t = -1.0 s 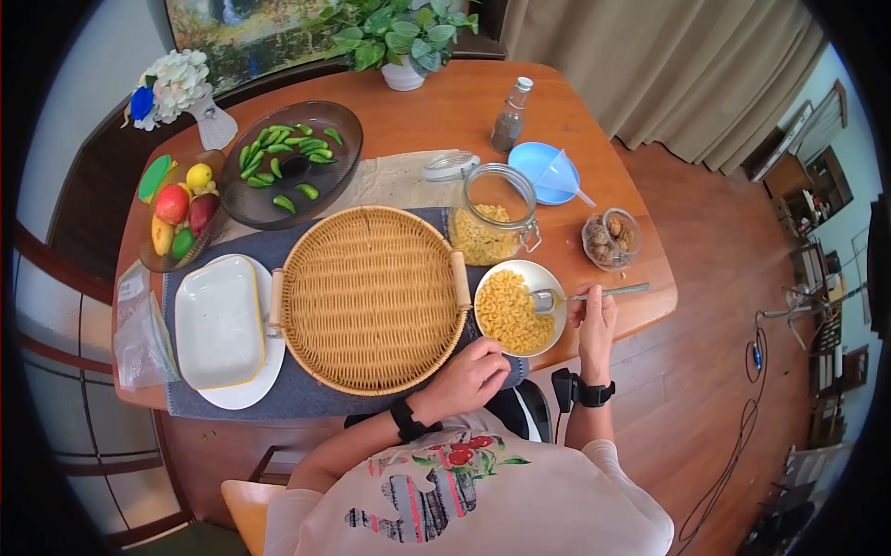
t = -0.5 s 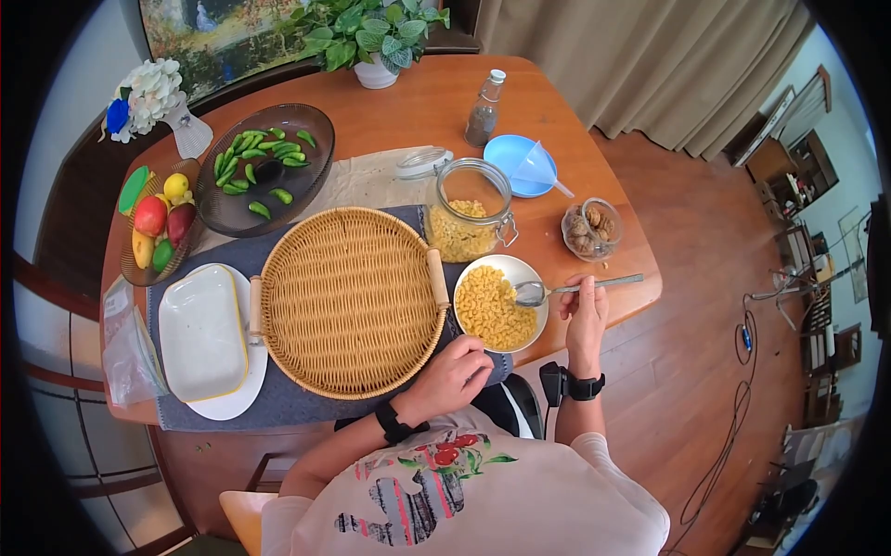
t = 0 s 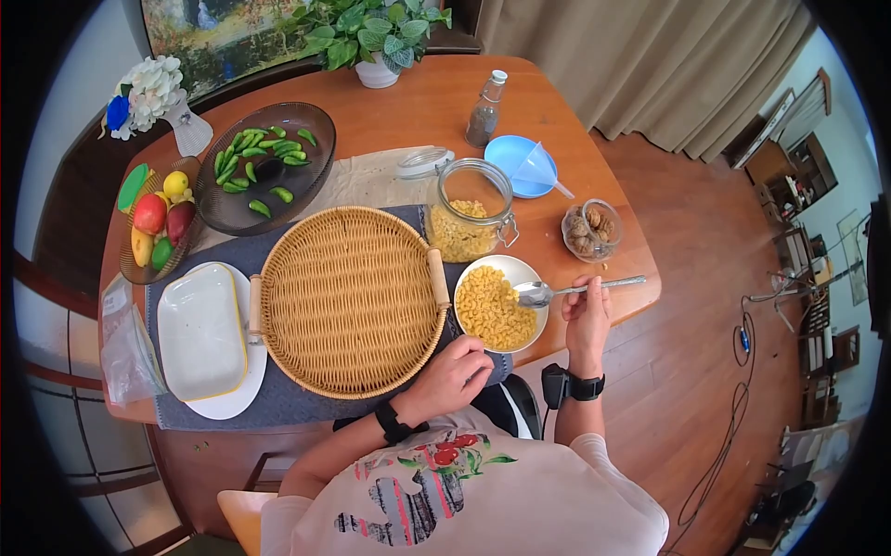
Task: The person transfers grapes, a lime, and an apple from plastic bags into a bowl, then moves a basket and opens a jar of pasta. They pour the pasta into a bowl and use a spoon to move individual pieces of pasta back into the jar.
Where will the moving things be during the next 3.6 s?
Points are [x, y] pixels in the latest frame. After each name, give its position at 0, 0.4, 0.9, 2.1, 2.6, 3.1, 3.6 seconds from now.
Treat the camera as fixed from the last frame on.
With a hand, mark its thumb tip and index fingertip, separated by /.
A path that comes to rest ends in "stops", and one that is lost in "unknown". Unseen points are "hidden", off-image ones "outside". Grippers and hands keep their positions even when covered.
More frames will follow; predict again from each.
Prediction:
metal spoon: [576, 289] [582, 255] [567, 230] [574, 289] [570, 289] [584, 242] [580, 243]
yellow pasta piece: hidden [513, 250] [507, 203] hidden hidden hidden hidden
right hand: [601, 277]/[579, 284] [612, 248]/[588, 248] [592, 236]/[571, 221] [590, 283]/[569, 285] [592, 281]/[571, 282] [613, 244]/[586, 235] [606, 248]/[585, 234]

